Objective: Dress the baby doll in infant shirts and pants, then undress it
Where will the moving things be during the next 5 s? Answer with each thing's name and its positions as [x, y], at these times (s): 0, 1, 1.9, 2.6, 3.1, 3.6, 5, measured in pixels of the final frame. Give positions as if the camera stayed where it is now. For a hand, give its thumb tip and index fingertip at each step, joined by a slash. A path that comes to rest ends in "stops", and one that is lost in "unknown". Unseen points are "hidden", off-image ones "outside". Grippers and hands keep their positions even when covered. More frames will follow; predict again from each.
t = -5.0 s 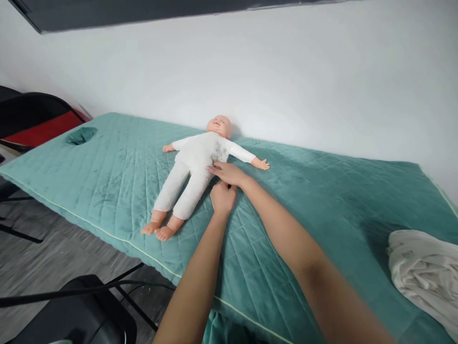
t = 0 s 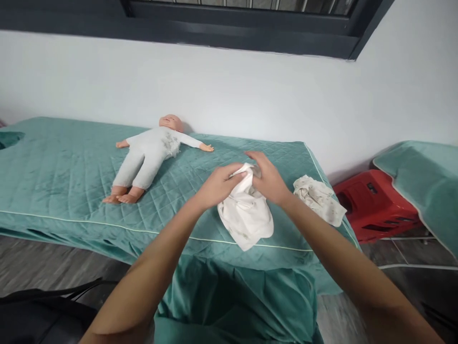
white long-sleeved infant shirt: [245, 210] [241, 191] [237, 182] [239, 179] stops
left hand: [247, 176]/[243, 180] [211, 164]/[209, 160] [228, 166]/[224, 157] [229, 159]/[225, 156] [230, 164]/[223, 159] [235, 176]/[229, 168] [250, 176]/[251, 171]
right hand: [251, 174]/[243, 157] [278, 169]/[271, 165] [246, 168]/[249, 159] [244, 163]/[249, 157] [244, 163]/[249, 158] [244, 179]/[249, 170] [294, 163]/[301, 162]

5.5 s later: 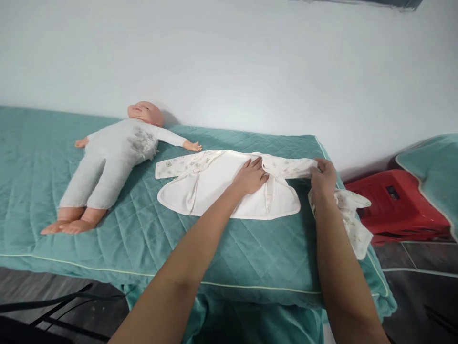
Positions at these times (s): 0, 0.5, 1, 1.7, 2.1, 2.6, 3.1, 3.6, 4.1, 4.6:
left hand: [267, 176]/[268, 166] [267, 173]/[268, 169] [264, 170]/[266, 165] [260, 169]/[263, 163] [261, 169]/[268, 159] [262, 166]/[262, 151] [254, 163]/[256, 154] [201, 176]/[208, 161] [185, 161]/[186, 154] [201, 167]/[204, 159]
right hand: [310, 169]/[313, 159] [310, 174]/[311, 164] [282, 170]/[288, 158] [284, 162]/[283, 161] [278, 165]/[279, 160] [284, 167]/[284, 160] [261, 176]/[264, 160] [226, 193]/[219, 179] [207, 164]/[211, 156] [203, 162]/[208, 154]

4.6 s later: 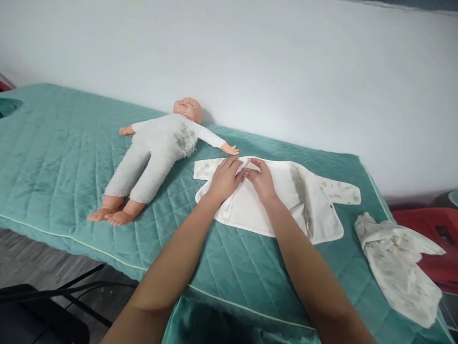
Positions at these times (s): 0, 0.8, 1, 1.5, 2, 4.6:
baby doll with white cloth body: [162, 140] [162, 140] [162, 140] [162, 140] [162, 140] [288, 186]
white long-sleeved infant shirt: [270, 198] [271, 196] [272, 195] [279, 205] [268, 210] [268, 210]
left hand: [241, 173]/[244, 165] [240, 163]/[238, 165] [240, 163]/[239, 166] [240, 182]/[240, 183] [241, 257]/[245, 255] [275, 186]/[272, 191]
right hand: [247, 169]/[250, 161] [243, 173]/[242, 165] [244, 169]/[249, 161] [253, 172]/[252, 161] [269, 194]/[278, 179] [300, 145]/[309, 141]

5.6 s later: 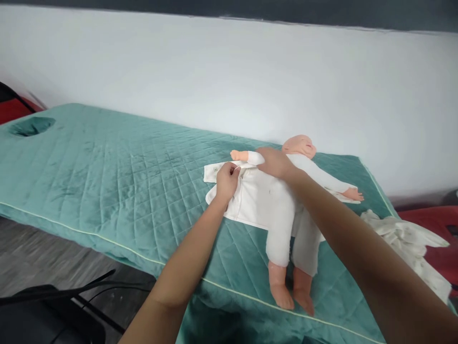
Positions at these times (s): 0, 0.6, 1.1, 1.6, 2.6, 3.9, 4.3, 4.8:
baby doll with white cloth body: [290, 189] [294, 190] [295, 193] [294, 187] [284, 184] [278, 185] stops
white long-sleeved infant shirt: [255, 199] [257, 198] [256, 198] [254, 195] [256, 186] [270, 185] [270, 186] [272, 188]
left hand: [238, 168]/[237, 172] [235, 168]/[235, 171] [228, 177]/[229, 176] [231, 182]/[228, 183] [270, 157]/[271, 158] [245, 209]/[250, 193] [256, 218]/[258, 217] [282, 161]/[282, 158]
right hand: [255, 165]/[255, 161] [249, 172]/[256, 168] [282, 164]/[281, 155] [324, 182]/[322, 179] [316, 176]/[306, 166] [298, 182]/[292, 170] stops

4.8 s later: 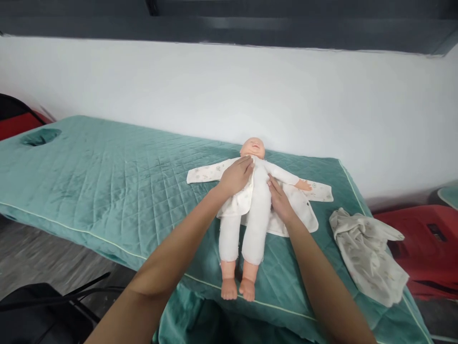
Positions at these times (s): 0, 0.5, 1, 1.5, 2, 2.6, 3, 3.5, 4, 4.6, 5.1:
white long-sleeved infant shirt: [245, 189] [255, 183] [272, 198] [272, 198] [264, 189] [262, 191] [262, 190] [254, 188] [254, 187] stops
left hand: [252, 165]/[255, 162] [288, 183]/[292, 181] [286, 175]/[296, 175] [286, 175]/[295, 175] [290, 183]/[292, 184] [287, 185]/[292, 184] [278, 168]/[279, 171] [273, 189]/[282, 182] [258, 155]/[261, 154] [258, 157]/[259, 159] [256, 155]/[255, 155]
right hand: [267, 181]/[265, 173] [266, 191]/[260, 178] [291, 191]/[291, 195] [312, 185]/[318, 190] [342, 176]/[338, 179] [341, 173]/[325, 169] [296, 199]/[285, 179] [279, 210]/[265, 196] [266, 203]/[264, 203] [253, 213]/[262, 213] [244, 215]/[240, 214]

